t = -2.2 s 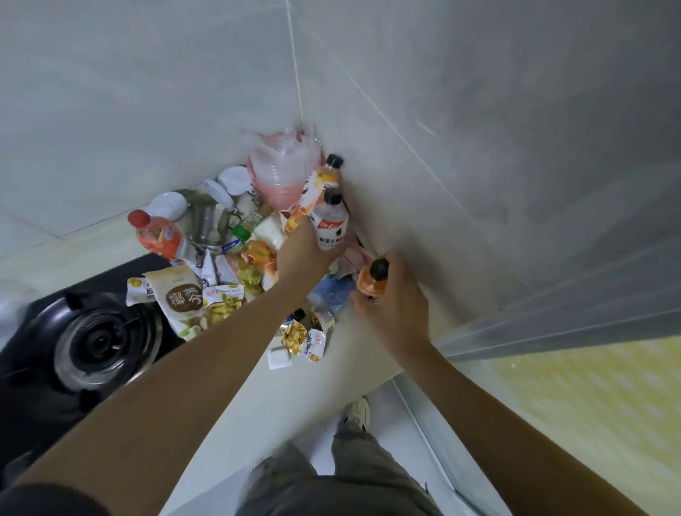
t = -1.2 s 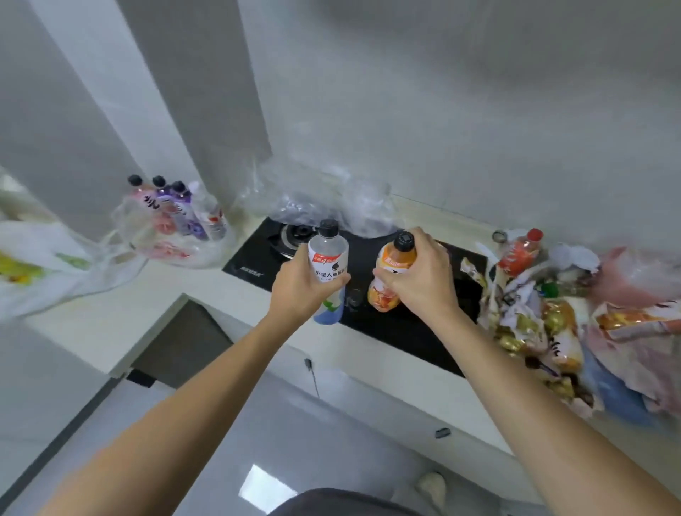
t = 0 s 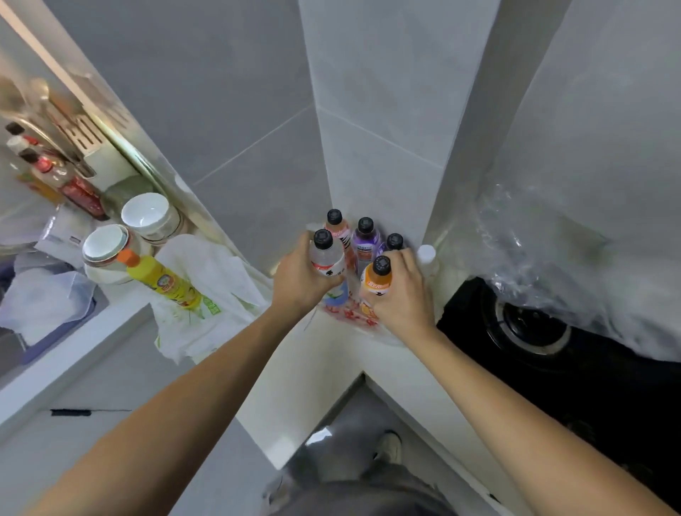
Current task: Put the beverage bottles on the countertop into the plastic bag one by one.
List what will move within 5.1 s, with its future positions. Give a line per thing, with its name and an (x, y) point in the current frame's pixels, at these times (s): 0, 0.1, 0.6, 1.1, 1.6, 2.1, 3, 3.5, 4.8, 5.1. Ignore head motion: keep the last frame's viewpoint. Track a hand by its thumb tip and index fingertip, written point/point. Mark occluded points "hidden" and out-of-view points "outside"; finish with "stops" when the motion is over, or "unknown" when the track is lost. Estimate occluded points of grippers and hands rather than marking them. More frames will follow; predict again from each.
orange drink bottle with black cap: (376, 284) (372, 286) (353, 280) (352, 274) stops
left hand: (347, 276)/(323, 243) (344, 275)/(324, 243) (324, 269)/(316, 243) (323, 263)/(318, 232) (368, 293)/(378, 260) outside outside outside outside outside
right hand: (362, 292)/(380, 264) (355, 291)/(375, 265) (333, 279)/(350, 256) (329, 273)/(353, 249) (400, 313)/(420, 302) outside outside outside outside outside

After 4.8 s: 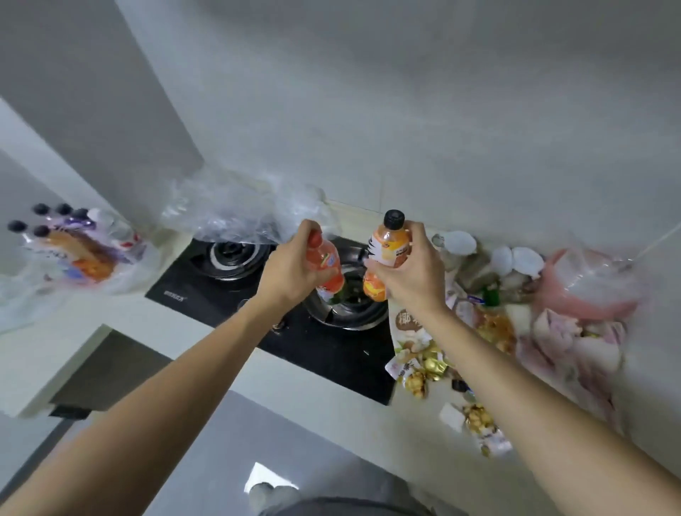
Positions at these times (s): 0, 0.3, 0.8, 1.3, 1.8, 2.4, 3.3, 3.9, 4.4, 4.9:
red drink bottle with red cap: (325, 266) (173, 293) (2, 322) (56, 255) (101, 257) stops
orange drink bottle with black cap: (385, 254) (237, 270) (67, 291) (85, 246) (110, 257) stops
clear plastic bag with red print: (96, 271) (96, 271) (96, 271) (96, 271) (96, 271) (96, 271) (96, 271) (78, 286) (75, 287) (72, 288)
left hand: (338, 273)/(318, 242) (173, 301)/(137, 272) outside (37, 259)/(11, 237) (70, 260)/(70, 233) (72, 251)/(75, 228) (53, 295)/(50, 281) (46, 286)/(53, 268) (48, 295)/(56, 267) (49, 292)/(64, 287)
right hand: (363, 262)/(394, 233) (204, 287)/(229, 249) (28, 312)/(46, 272) (60, 260)/(69, 225) (83, 268)/(97, 239) (79, 258)/(98, 240) (75, 283)/(86, 277) (92, 283)/(107, 274) (94, 299)/(109, 277) (98, 292)/(100, 301)

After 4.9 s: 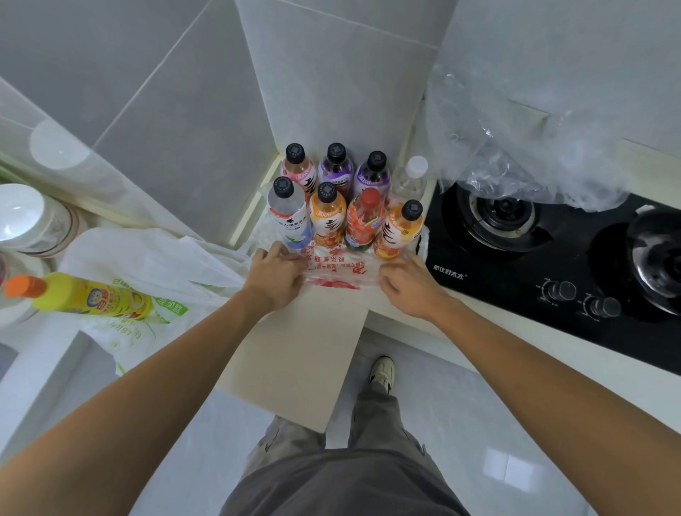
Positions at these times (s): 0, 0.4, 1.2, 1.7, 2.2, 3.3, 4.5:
left hand: (304, 274)/(308, 263) (306, 269)/(309, 251) (293, 271)/(294, 266) (311, 288)/(307, 269) (525, 336)/(511, 294) outside outside
right hand: (384, 276)/(394, 289) (379, 288)/(383, 282) (384, 280)/(383, 266) (385, 291)/(388, 272) (554, 352)/(566, 320) outside outside

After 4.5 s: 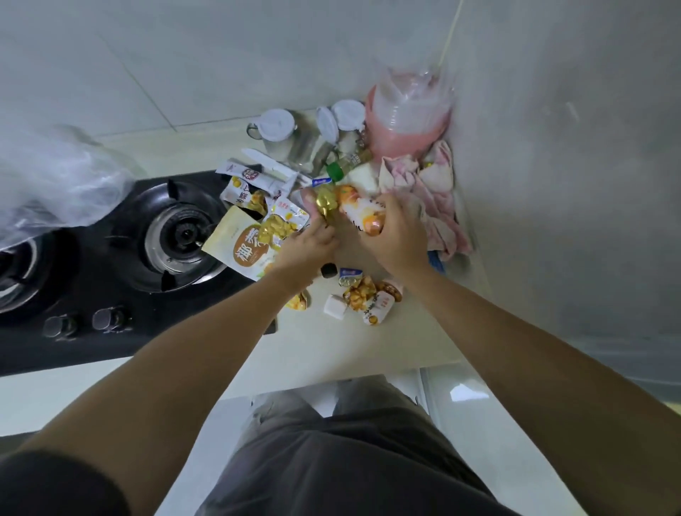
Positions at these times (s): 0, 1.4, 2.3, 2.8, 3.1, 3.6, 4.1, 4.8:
pink drink bottle with black cap: (319, 234) outside outside outside outside outside stops
orange drink bottle with black cap: (360, 210) outside outside outside outside outside stops
left hand: (309, 264)/(328, 243) outside outside outside outside outside outside outside
right hand: (365, 235)/(380, 210) outside outside outside outside outside outside outside

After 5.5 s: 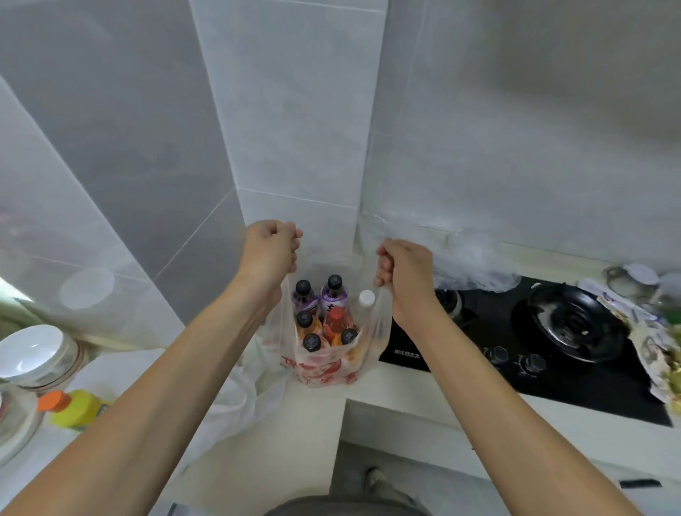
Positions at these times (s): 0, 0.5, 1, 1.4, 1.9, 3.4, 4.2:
clear bottle with white and blue label: (322, 332) (379, 349) (569, 329) (579, 260) (531, 224) (528, 229) hidden
orange drink bottle with black cap: (306, 326) (402, 343) (543, 313) (560, 251) (525, 218) hidden (517, 243)
red drink bottle with red cap: (335, 322) (443, 350) (589, 312) (598, 251) (552, 217) (543, 235) (543, 246)
orange drink bottle with black cap: (423, 348) (492, 386) (644, 344) (648, 276) (589, 237) hidden hidden
pink drink bottle with black cap: (314, 356) (410, 381) (587, 346) (609, 269) (559, 227) hidden (548, 240)
orange drink bottle with black cap: (350, 350) (449, 388) (617, 354) (633, 276) (579, 238) (582, 244) (570, 255)
clear plastic bag with red print: (328, 346) (444, 383) (639, 346) (630, 265) (569, 226) (558, 231) (566, 235)
left hand: (288, 226)/(299, 236) (432, 222)/(444, 227) (604, 192)/(620, 197) (631, 138)/(643, 138) (572, 128)/(585, 129) (569, 143)/(574, 145) (547, 170)/(547, 173)
right hand: (382, 249)/(379, 258) (539, 250)/(532, 268) outside outside (626, 142)/(627, 142) (625, 183)/(621, 181) (605, 192)/(597, 198)

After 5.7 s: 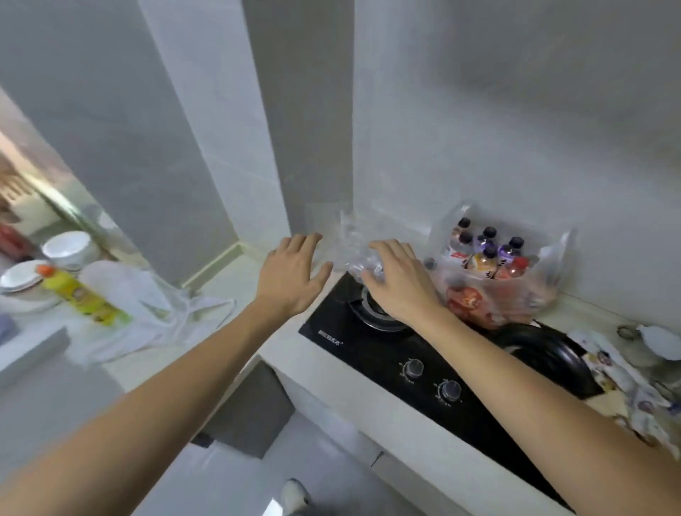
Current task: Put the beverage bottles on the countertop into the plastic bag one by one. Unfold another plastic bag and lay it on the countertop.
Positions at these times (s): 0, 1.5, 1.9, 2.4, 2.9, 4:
yellow detergent bottle with orange cap: (83, 297) (22, 281) (30, 277) (18, 261) (33, 259) (10, 258)
white plastic bag with green print: (144, 311) (144, 311) (142, 319) (153, 325) (169, 334) (152, 335)
left hand: (329, 261)/(318, 241) (59, 286)/(37, 272) (66, 288)/(63, 276) (48, 269)/(41, 262) (53, 261)/(42, 258) (63, 284)/(62, 265)
right hand: (364, 268)/(371, 245) (91, 319)/(104, 284) (90, 342)/(122, 299) (107, 348)/(142, 307) (125, 358)/(162, 313) (132, 341)/(152, 320)

